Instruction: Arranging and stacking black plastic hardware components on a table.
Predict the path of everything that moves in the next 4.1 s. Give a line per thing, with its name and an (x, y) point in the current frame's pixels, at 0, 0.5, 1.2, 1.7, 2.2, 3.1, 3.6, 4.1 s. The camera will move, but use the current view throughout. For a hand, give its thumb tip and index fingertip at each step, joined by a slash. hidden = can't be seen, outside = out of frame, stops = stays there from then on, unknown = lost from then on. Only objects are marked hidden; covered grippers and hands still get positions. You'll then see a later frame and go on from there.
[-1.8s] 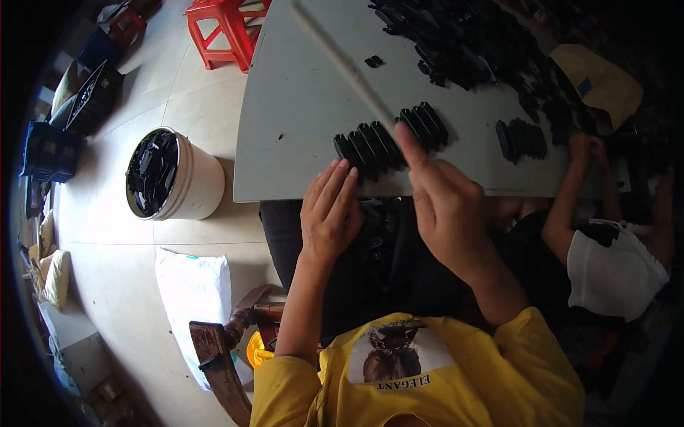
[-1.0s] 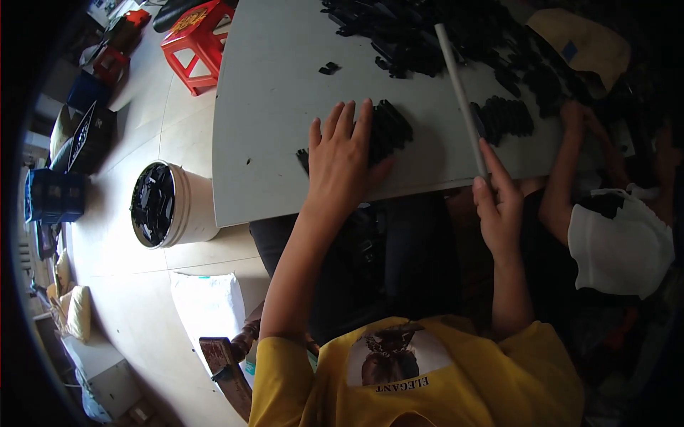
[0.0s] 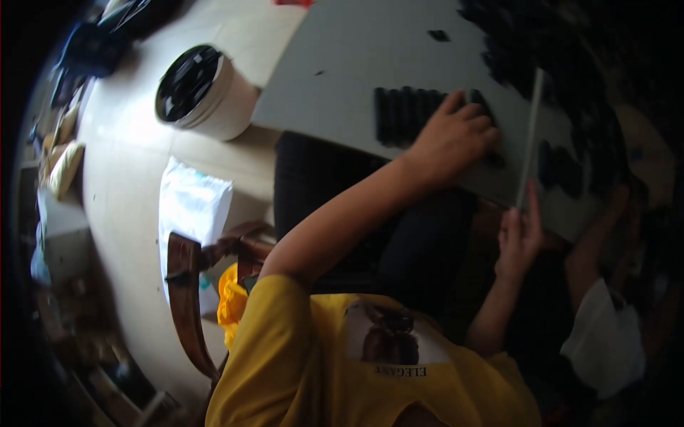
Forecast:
long gray-white rod: (531, 139) (519, 135) (503, 124) (474, 137) (552, 186) (519, 165) (540, 100) (512, 107)
row of black plastic parts: (417, 115) (417, 115) (417, 115) (420, 138) hidden hidden hidden hidden
row of black plastic parts: (561, 170) (561, 170) (561, 170) (561, 170) (561, 170) (475, 121) (476, 118) hidden
oblong black plastic part: (479, 117) (175, 185) (166, 277) hidden hidden hidden hidden hidden
left hand: (482, 148)/(491, 138) (179, 206)/(166, 196) (177, 257)/(156, 253) (406, 142)/(417, 96) (519, 183)/(538, 157) (487, 153)/(516, 131) (455, 163)/(478, 124) unknown
right hand: (514, 208)/(532, 182) (518, 199)/(531, 171) (518, 188)/(525, 164) (495, 209)/(498, 174) (527, 251)/(545, 234) (511, 232)/(525, 211) (527, 192)/(537, 159) (514, 186)/(527, 150)

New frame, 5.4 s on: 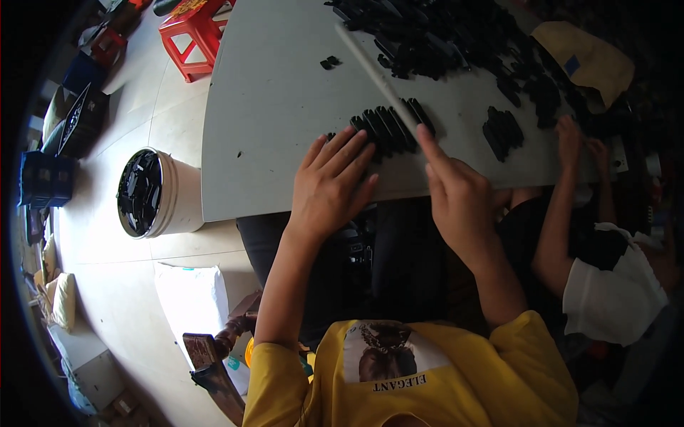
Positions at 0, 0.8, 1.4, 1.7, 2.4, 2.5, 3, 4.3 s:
long gray-white rod: (382, 82) (353, 83) (466, 88) (348, 78) (397, 54) (369, 39) (294, 55) (292, 124)
small black plastic clip: (333, 60) (333, 60) (333, 60) (333, 60) (333, 60) (333, 60) (348, 57) hidden
left hand: (371, 175)/(370, 146) (349, 187)/(352, 169) (330, 171)/(335, 159) (343, 182)/(346, 170) (347, 181)/(348, 172) (348, 180)/(348, 170) (356, 182)/(354, 171) (359, 179)/(351, 176)
right hand: (434, 171)/(422, 130) (418, 184)/(400, 140) (483, 179)/(487, 138) (415, 189)/(405, 144) (397, 109)/(394, 97) (384, 74)/(382, 67) (347, 56)/(348, 50) (356, 130)/(354, 122)

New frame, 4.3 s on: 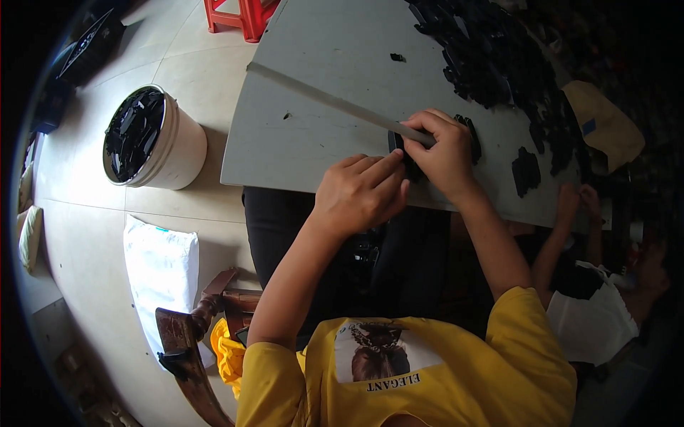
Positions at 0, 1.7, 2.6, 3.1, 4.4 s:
long gray-white rod: (342, 104) (389, 72) (347, 93) (345, 95) (341, 131)
row of black plastic parts: (430, 147) (418, 150) (417, 153) (409, 156) (409, 155)
left hand: (400, 181)/(394, 175) (401, 177)/(402, 113) (395, 174)/(371, 111) (399, 182)/(382, 111) (401, 182)/(393, 113)
right hand: (406, 130)/(408, 123) (425, 123)/(427, 120) (403, 134)/(407, 124) (405, 130)/(404, 121) (419, 153)/(411, 142)

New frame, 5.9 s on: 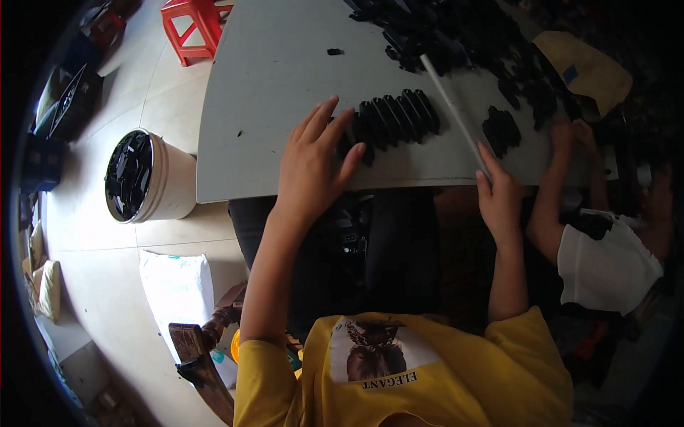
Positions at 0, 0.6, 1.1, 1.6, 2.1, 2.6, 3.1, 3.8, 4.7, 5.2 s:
long gray-white rod: (457, 117) (409, 190) (543, 188) (459, 157) (395, 99) (388, 88) (380, 76) (369, 93) (360, 61) (353, 69)
short row of black plastic parts: (501, 131) (501, 131) (500, 129) (375, 128) (370, 130) (371, 128) (370, 130) (369, 132) (365, 136) (365, 136)
left hand: (357, 145)/(350, 117) (337, 212)/(341, 186) (502, 152)/(514, 132) (380, 160)/(404, 128) (360, 166)/(369, 135) (370, 163)/(369, 136) (370, 164)/(369, 137) (369, 163)/(372, 135) (350, 187)/(354, 170) (345, 187)/(349, 172)
right hand: (478, 170)/(479, 138) (457, 231)/(450, 206) (508, 244)/(522, 223) (468, 219)/(473, 194) (441, 169)/(432, 131) (437, 164)/(429, 127) (434, 163)/(425, 124) (430, 161)/(408, 126) (426, 167)/(403, 128) (424, 175)/(403, 136)

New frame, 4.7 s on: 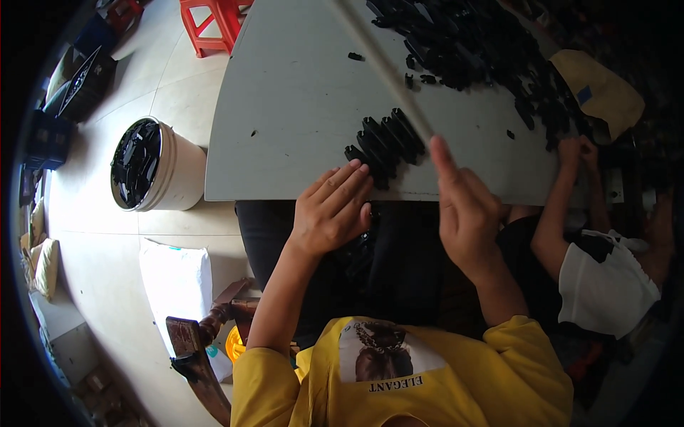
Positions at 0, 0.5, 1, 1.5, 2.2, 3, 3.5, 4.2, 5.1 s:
long gray-white rod: (385, 70) (378, 79) (559, 113) (483, 94) (358, 69) (351, 119) (362, 131) (354, 139) (354, 115)
short row of black plastic parts: (385, 146) (385, 146) (385, 146) (384, 137) (378, 133) (380, 139) (380, 138) (380, 137) (383, 142)
small black plastic clip: (511, 135) (511, 135) (511, 135) (507, 134) (402, 110) hidden hidden hidden hidden
left hand: (364, 196)/(369, 179) (359, 196)/(364, 181) (361, 188)/(360, 186) (405, 174)/(413, 147) (409, 173)/(414, 145) (406, 175)/(418, 150) (404, 175)/(415, 151) (403, 179)/(415, 151) (404, 182)/(421, 156)
right hand: (441, 183)/(423, 142) (439, 190)/(424, 151) (510, 173)/(515, 151) (501, 135)/(507, 133) (403, 114)/(397, 106) (418, 125)/(416, 114) (424, 135)/(409, 117) (426, 135)/(413, 118) (419, 134)/(406, 116)

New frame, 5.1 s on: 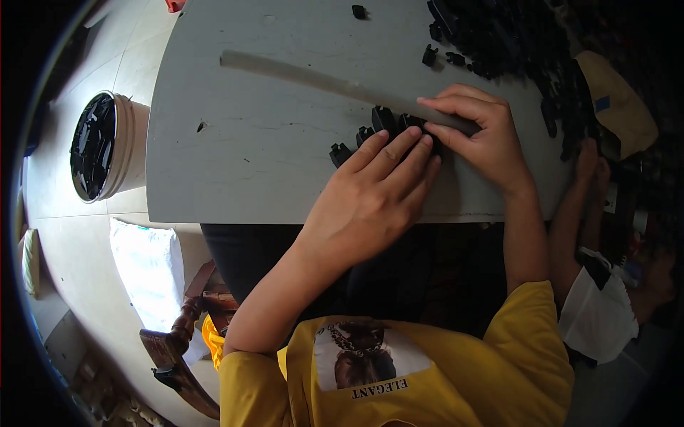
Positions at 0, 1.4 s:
long gray-white rod: (347, 90) (416, 69)
right hand: (432, 126)/(420, 101) (433, 108)/(426, 94)

